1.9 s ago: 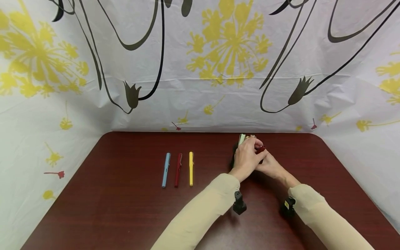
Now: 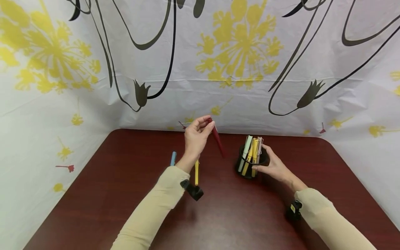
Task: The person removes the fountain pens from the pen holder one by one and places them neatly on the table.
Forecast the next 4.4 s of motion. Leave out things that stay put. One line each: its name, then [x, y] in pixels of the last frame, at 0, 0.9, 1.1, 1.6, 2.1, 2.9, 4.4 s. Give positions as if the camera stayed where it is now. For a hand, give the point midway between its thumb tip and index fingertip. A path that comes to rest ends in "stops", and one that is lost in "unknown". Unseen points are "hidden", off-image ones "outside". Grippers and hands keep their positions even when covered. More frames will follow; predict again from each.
dark red fountain pen: [217, 138] [171, 157] [165, 160] [160, 165] [161, 167] stops
left hand: [216, 120] [174, 136] [169, 139] [166, 146] [167, 149] stops

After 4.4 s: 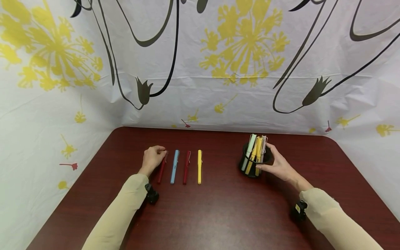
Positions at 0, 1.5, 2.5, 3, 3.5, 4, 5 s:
yellow fountain pen: [258, 156] [258, 156] [258, 156] [258, 156] [259, 157] [259, 158] [259, 148]
left hand: [169, 150] [247, 140] [264, 141] [266, 141] [267, 142] [268, 144] [264, 133]

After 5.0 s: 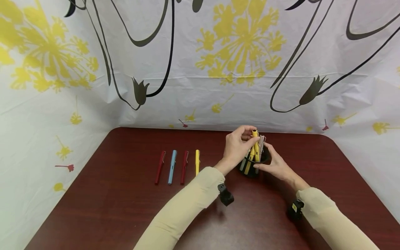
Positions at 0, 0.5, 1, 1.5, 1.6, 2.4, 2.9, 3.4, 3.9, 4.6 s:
yellow fountain pen: [256, 147] [250, 139] [227, 135] [206, 141] [201, 143] [167, 152] [154, 158] [150, 162] [149, 165] [148, 166]
left hand: [261, 133] [249, 122] [224, 116] [205, 121] [202, 122] [171, 133] [161, 140] [157, 145] [157, 148] [158, 150]

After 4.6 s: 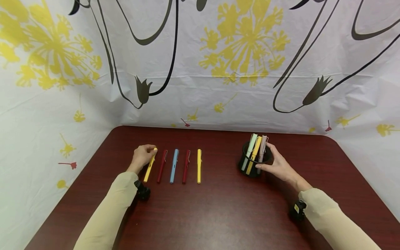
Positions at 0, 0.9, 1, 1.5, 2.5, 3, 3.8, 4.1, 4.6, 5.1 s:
left hand: [159, 149] [158, 146] [159, 145] [197, 138] [259, 139] [266, 138] [270, 137] [271, 138] [273, 140] [273, 141]

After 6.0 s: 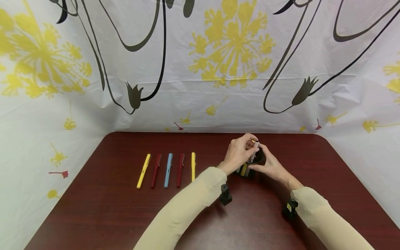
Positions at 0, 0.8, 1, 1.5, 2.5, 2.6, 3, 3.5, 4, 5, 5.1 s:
pale pink fountain pen: [252, 156] [245, 143] [238, 137] [209, 142] [153, 158] [149, 159] [135, 165] [134, 169] stops
left hand: [262, 145] [246, 124] [236, 119] [208, 122] [157, 139] [154, 141] [143, 147] [142, 153] [142, 154] [141, 150] [145, 147]

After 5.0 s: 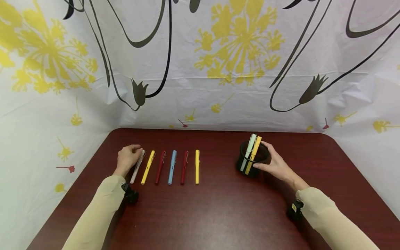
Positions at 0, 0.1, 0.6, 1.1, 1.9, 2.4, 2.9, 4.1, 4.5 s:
mint green fountain pen: [248, 152] [248, 152] [248, 152] [248, 152] [248, 152] [248, 152] [249, 154] [248, 151] [244, 140]
left hand: [145, 147] [149, 144] [197, 137] [242, 136] [259, 136] [261, 135] [261, 137] [256, 135] [246, 123]

